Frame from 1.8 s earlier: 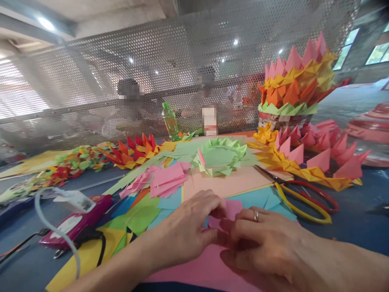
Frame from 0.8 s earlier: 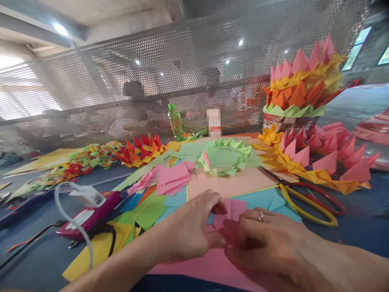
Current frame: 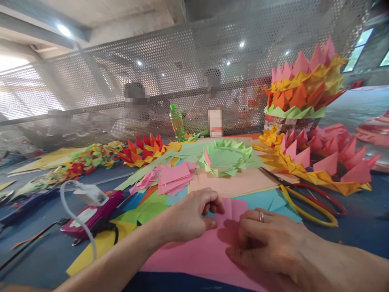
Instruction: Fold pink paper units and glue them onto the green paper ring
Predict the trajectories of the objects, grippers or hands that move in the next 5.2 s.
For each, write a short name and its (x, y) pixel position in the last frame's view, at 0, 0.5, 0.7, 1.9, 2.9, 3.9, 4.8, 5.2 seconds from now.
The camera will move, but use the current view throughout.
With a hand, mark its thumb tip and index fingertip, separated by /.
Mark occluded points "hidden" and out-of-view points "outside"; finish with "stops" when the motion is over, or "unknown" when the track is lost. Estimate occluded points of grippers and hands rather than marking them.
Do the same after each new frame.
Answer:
small pink folding paper: (231, 217) (230, 218) (230, 216) (237, 198) (235, 237) (233, 221) stops
left hand: (212, 225)/(222, 216) (211, 217)/(223, 214) (219, 207)/(224, 206) (224, 192)/(222, 190) (219, 227)/(234, 241) (226, 233)/(225, 239) stops
right hand: (251, 260)/(248, 280) (249, 261)/(248, 279) (253, 244)/(233, 243) (256, 202)/(257, 211) (258, 213)/(249, 226) (264, 231)/(251, 253) (265, 237)/(252, 259) (266, 247)/(242, 256)

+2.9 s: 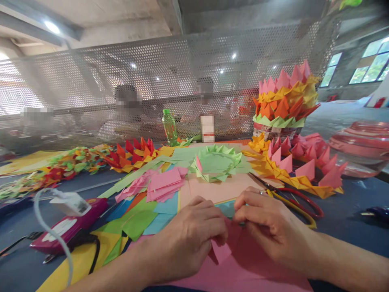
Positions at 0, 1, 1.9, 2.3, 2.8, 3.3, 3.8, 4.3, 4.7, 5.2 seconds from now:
small pink folding paper: (224, 243) (222, 227) (223, 228) (222, 228) (223, 226) (222, 227) stops
left hand: (208, 234)/(222, 247) (215, 240)/(214, 246) (213, 236)/(211, 246) (213, 239)/(212, 246) (208, 241)/(214, 246) (215, 248)/(217, 252) (212, 244)/(216, 237) (201, 248)/(206, 244) (215, 244)/(209, 241) (210, 246)/(210, 241)
right hand: (245, 218)/(237, 231) (251, 236)/(238, 259) (251, 242)/(239, 265) (253, 252)/(230, 262) (253, 257)/(240, 267) (256, 262)/(241, 269) (257, 264)/(242, 269) (253, 265)/(240, 270) stops

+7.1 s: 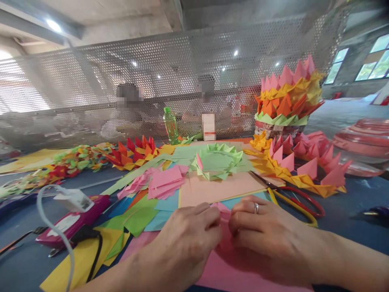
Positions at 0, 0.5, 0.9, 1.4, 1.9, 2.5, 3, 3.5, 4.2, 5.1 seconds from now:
small pink folding paper: (224, 224) (225, 221) (225, 221) (221, 218) stops
left hand: (216, 232)/(214, 250) (217, 228)/(216, 244) (210, 249)/(218, 259) (208, 250)/(210, 264) (204, 251)/(211, 267) (208, 249)/(220, 256) (207, 251)/(219, 256) (204, 251)/(208, 267) (200, 254)/(207, 269) (204, 252)/(212, 269)
right hand: (238, 245)/(239, 249) (240, 240)/(236, 248) (232, 246)/(235, 243) (226, 226)/(234, 233) (226, 226)/(235, 232) (227, 228)/(234, 230) (232, 224)/(234, 225) (238, 222)/(234, 224) (253, 234)/(233, 236) (237, 228)/(233, 235)

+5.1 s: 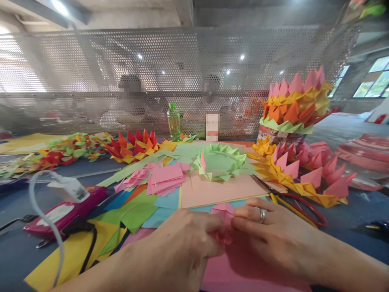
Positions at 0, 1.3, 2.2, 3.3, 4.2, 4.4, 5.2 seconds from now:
right hand: (240, 232)/(235, 239) (227, 233)/(240, 239) (226, 232)/(242, 225) (230, 224)/(241, 222) (241, 229)/(242, 234) (237, 227)/(239, 233) (237, 229)/(241, 234)

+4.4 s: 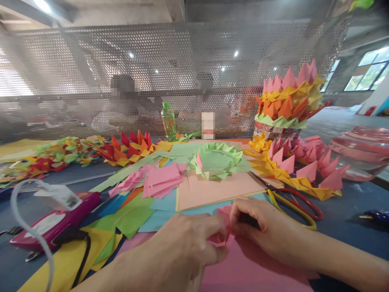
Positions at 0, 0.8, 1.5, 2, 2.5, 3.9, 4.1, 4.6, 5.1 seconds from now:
left hand: (210, 257)/(225, 270) (206, 258)/(236, 260) (211, 255)/(229, 258) (207, 255)/(223, 268) unknown
right hand: (235, 226)/(238, 231) (236, 227)/(240, 232) (228, 228)/(236, 222) (234, 220)/(238, 214) (243, 216)/(239, 215) (232, 241)/(237, 242) (229, 238)/(234, 243) (231, 233)/(240, 243) (232, 228)/(240, 239)

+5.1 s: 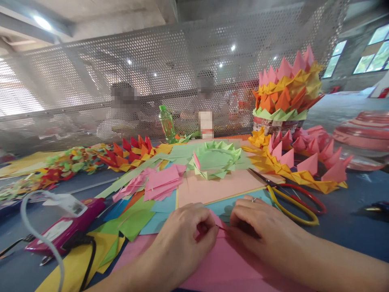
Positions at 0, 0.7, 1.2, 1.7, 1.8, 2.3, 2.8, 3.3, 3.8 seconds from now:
left hand: (208, 227)/(210, 239) (211, 227)/(225, 230) (213, 227)/(224, 237) (214, 230)/(223, 239) (217, 233)/(220, 239) (221, 228)/(219, 234) (222, 225)/(217, 235) (220, 226)/(217, 233) (210, 229)/(218, 231)
right hand: (231, 227)/(239, 237) (232, 227)/(239, 235) (246, 233)/(239, 237) (235, 228)/(241, 235) (235, 228)/(241, 235) (234, 229)/(240, 234) (243, 230)/(237, 225) (231, 227)/(233, 224) (238, 229)/(233, 228)

